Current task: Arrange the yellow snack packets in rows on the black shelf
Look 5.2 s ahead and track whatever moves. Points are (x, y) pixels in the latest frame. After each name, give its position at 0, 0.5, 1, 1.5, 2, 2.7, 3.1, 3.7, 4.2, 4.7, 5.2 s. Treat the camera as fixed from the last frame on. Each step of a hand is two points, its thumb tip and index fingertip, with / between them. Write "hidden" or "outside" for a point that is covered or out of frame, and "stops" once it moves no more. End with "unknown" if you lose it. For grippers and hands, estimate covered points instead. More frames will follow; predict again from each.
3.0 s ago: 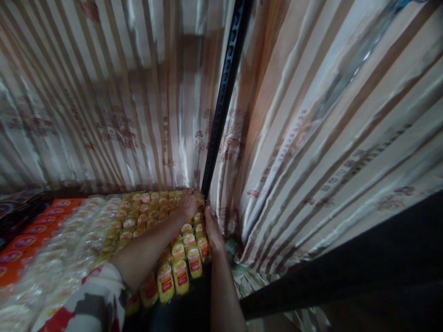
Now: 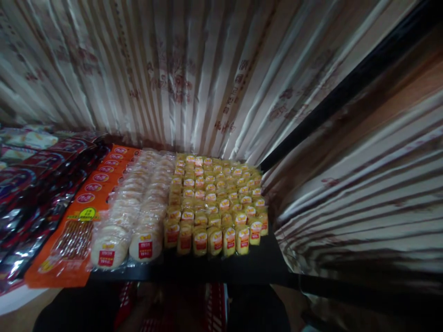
yellow snack packet: hidden hidden (177, 277) (204, 293) (236, 283) (278, 230) (283, 199) (271, 182) (265, 183) (261, 186) (262, 186)

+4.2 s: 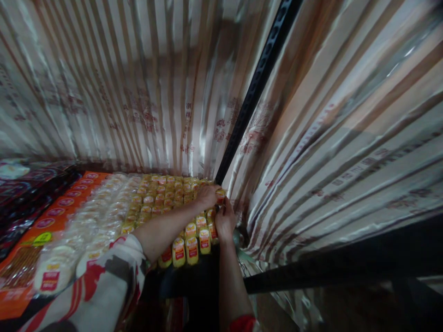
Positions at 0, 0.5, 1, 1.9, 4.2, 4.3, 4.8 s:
right hand: (223, 207)/(224, 196) (220, 206)/(217, 200) (221, 204)/(218, 199) (221, 202)/(215, 200) unknown

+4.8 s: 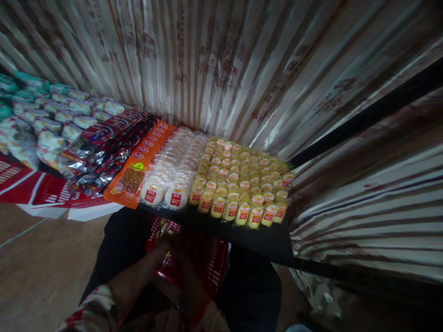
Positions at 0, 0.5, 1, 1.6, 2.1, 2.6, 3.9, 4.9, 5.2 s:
yellow snack packet: hidden hidden (198, 251) (241, 257) (288, 226) (321, 194) (300, 182) (296, 189) (296, 187)

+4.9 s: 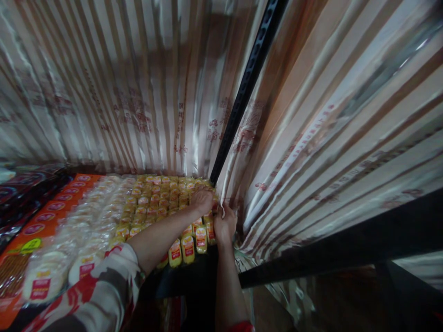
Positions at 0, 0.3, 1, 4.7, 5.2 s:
left hand: (213, 201)/(211, 199) (211, 199)/(211, 196) (213, 204)/(214, 204) outside outside

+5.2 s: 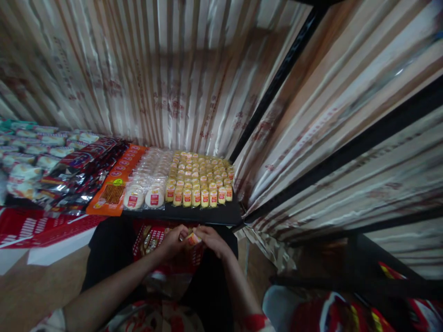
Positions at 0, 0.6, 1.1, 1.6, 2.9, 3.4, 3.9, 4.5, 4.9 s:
yellow snack packet: (192, 240) (214, 216) (226, 196) (237, 178) (236, 175) (233, 176) (234, 180) stops
left hand: (188, 240)/(189, 237) (210, 217)/(210, 218) (225, 198)/(224, 199) (237, 181)/(237, 177) (238, 176)/(235, 174) (233, 176)/(231, 175) (235, 179)/(231, 178) (235, 175)/(235, 174) (234, 175)/(234, 174)
right hand: (193, 229)/(195, 238) (214, 207)/(216, 206) (226, 193)/(228, 191) (242, 185)/(243, 178) (241, 183)/(240, 178) (239, 185)/(238, 178) stops

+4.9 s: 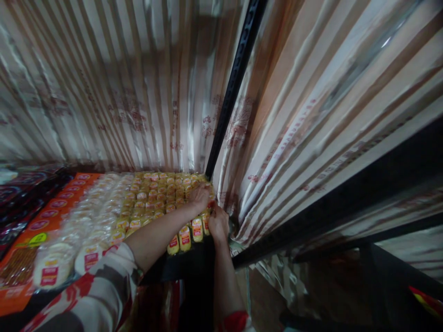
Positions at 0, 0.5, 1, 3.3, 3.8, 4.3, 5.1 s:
yellow snack packet: hidden hidden hidden hidden hidden (141, 318) (157, 299)
left hand: (208, 197)/(209, 194) (211, 205)/(215, 204) (211, 237)/(214, 237) unknown
right hand: (215, 213)/(212, 201) (216, 212)/(215, 203) (213, 237)/(211, 227) outside/(135, 322) unknown

